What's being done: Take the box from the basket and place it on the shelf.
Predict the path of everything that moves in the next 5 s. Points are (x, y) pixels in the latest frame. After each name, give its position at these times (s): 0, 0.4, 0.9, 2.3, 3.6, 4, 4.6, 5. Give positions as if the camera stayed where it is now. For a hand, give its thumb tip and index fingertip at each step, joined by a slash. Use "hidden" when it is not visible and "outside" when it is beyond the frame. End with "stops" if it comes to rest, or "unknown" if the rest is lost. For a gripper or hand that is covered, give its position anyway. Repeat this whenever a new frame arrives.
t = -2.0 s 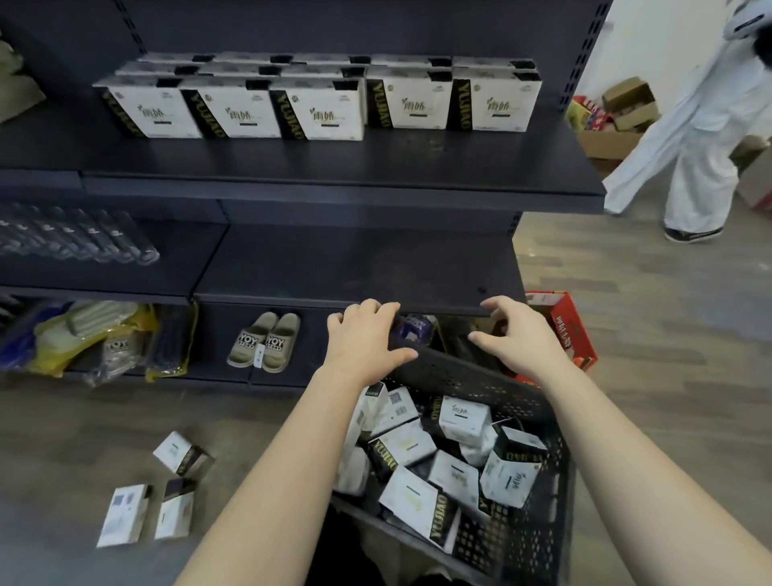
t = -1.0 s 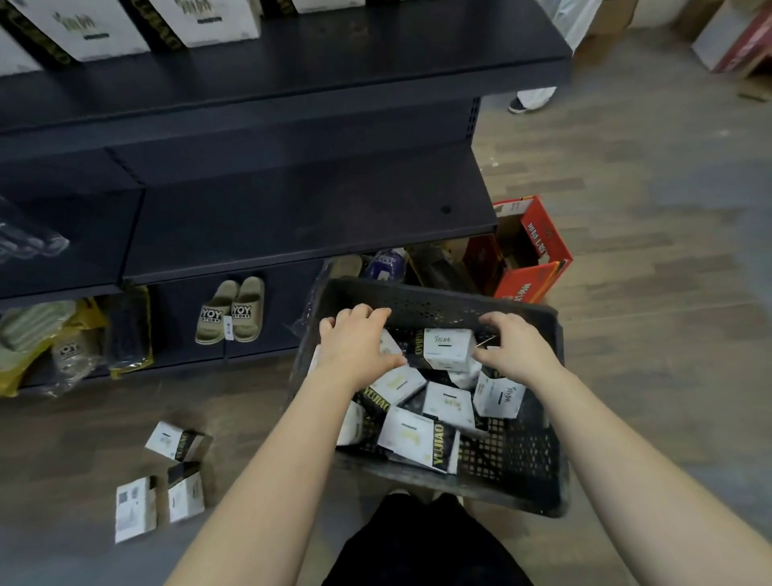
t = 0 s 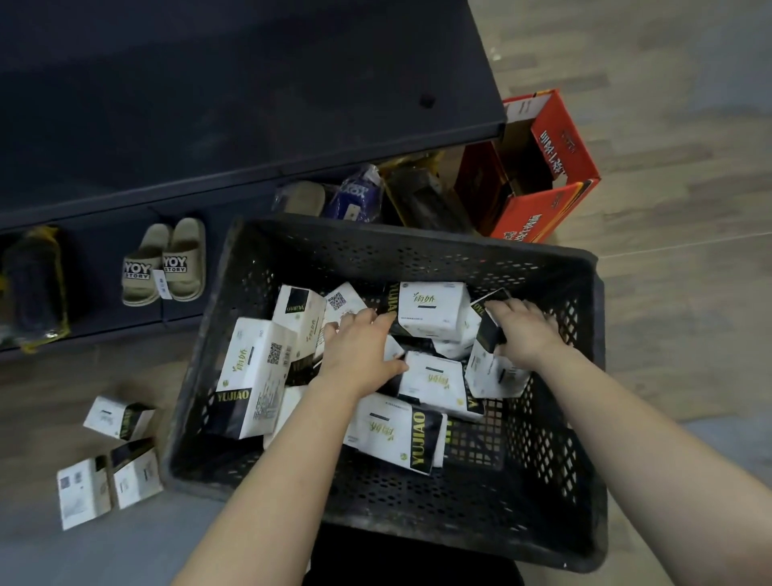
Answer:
white and black tissue box: (493, 360) (489, 349) (327, 222) hidden hidden hidden outside outside
left hand: (408, 357)/(391, 307) (396, 348)/(375, 288) (236, 286)/(184, 171) unknown
right hand: (499, 348)/(490, 301) (503, 329)/(501, 284) (409, 185)/(430, 95) (3, 67)/outside unknown

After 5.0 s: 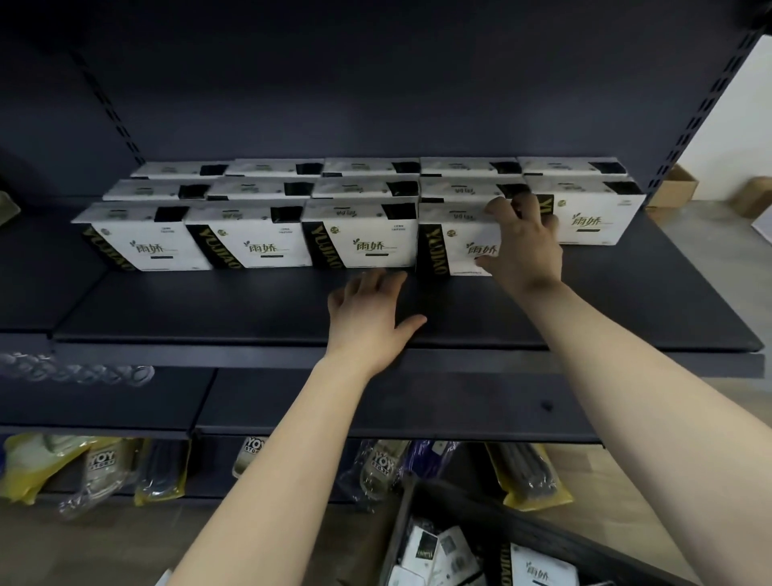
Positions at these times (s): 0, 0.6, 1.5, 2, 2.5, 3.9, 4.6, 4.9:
white and black tissue box: (463, 240) (467, 236) (489, 252) stops
left hand: (421, 310)/(400, 265) (428, 317)/(407, 273) (586, 508)/(547, 431) outside/(556, 555) outside/(531, 556) outside outside outside
right hand: (482, 260)/(489, 214) (482, 261)/(492, 207) (630, 471)/(642, 416) outside/(647, 551) outside outside outside outside

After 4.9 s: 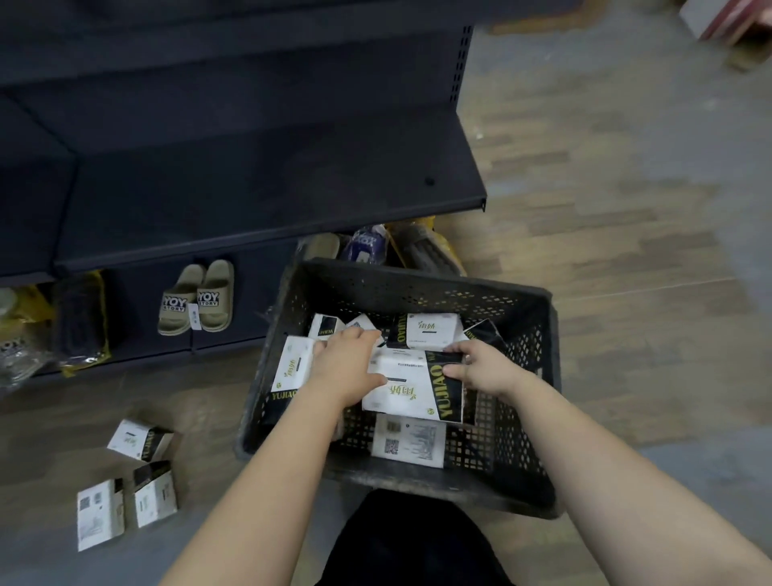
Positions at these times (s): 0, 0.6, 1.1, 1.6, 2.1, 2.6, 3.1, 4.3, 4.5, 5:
white and black tissue box: (416, 384) (420, 246) (406, 167) (404, 130) (411, 211) (436, 211) (462, 223) outside outside outside
left hand: (386, 373)/(379, 325) (393, 244)/(366, 176) (382, 188)/(327, 134) (369, 174)/(312, 158) (343, 92)/outside (376, 178)/(328, 109) (408, 192)/(355, 109) outside outside outside
right hand: (446, 374)/(446, 358) (468, 228)/(460, 202) (454, 125)/(444, 52) (398, 191)/(401, 164) (391, 223)/(370, 152) (436, 161)/(443, 67) (462, 251)/(451, 134) outside outside outside

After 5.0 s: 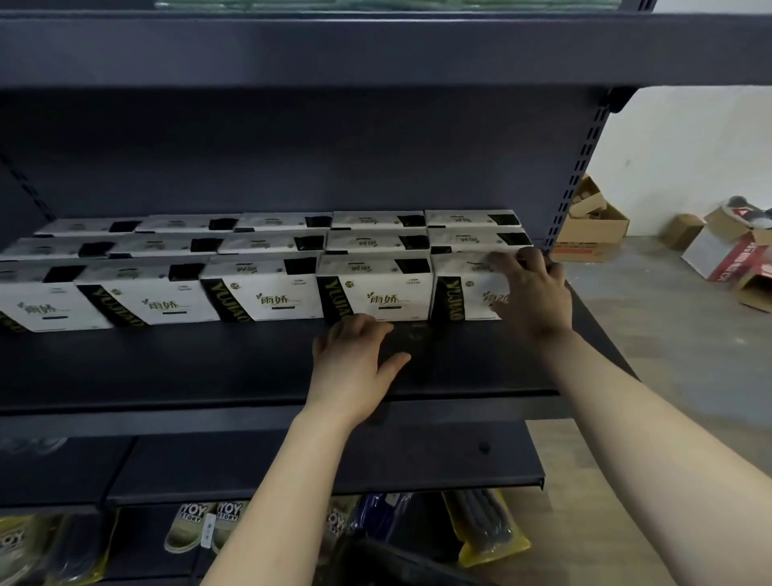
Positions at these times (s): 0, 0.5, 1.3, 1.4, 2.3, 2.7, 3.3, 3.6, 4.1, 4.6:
left hand: (406, 348)/(391, 319) (413, 353)/(397, 321) (475, 529)/(457, 469) outside/(459, 520) outside outside outside outside outside outside
right hand: (495, 304)/(491, 260) (496, 302)/(491, 253) (527, 505)/(526, 456) (539, 564)/(534, 505) outside outside outside outside outside outside

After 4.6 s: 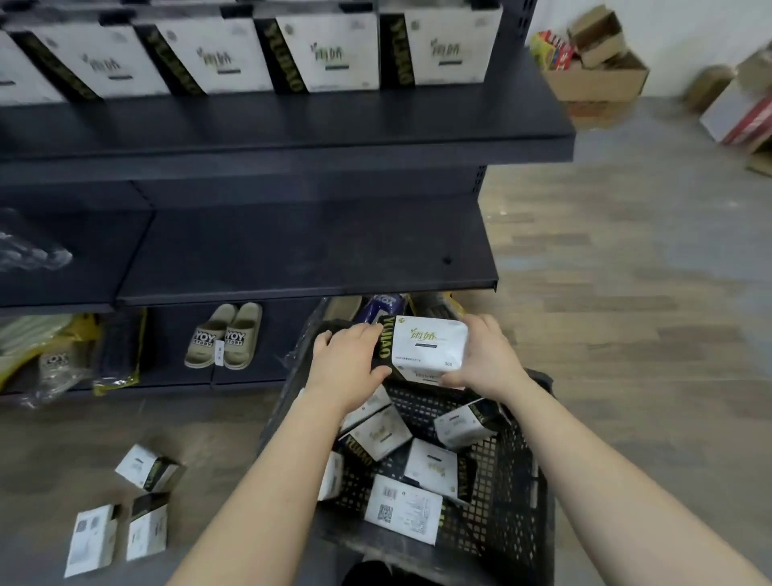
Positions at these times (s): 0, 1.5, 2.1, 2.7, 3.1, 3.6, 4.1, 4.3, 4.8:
white and black tissue box: (422, 348) (391, 226) (374, 227) (257, 150) (135, 108) (18, 98) outside stops
left hand: (389, 359)/(379, 315) (355, 230)/(269, 118) (340, 244)/(307, 184) (204, 156)/(164, 69) (33, 117)/outside outside outside outside outside
right hand: (437, 385)/(453, 322) (418, 214)/(420, 164) (387, 225)/(372, 169) (262, 157)/(263, 87) (131, 107)/(148, 51) outside/(11, 34) outside outside outside

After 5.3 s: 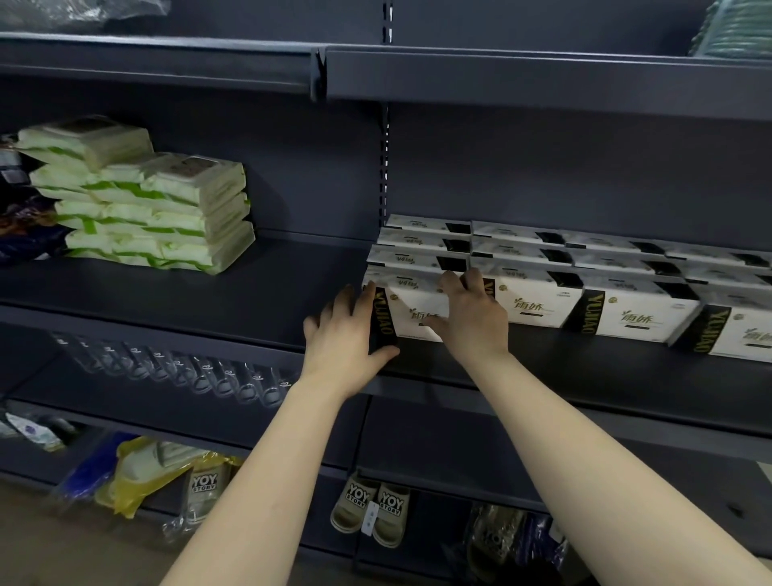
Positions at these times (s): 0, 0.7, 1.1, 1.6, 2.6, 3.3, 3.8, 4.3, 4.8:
left hand: (397, 343)/(369, 277) (508, 384)/(499, 316) (693, 531)/(677, 442) outside outside outside outside outside outside
right hand: (424, 319)/(444, 281) (542, 375)/(547, 334) (765, 563)/(763, 502) outside outside outside outside outside outside

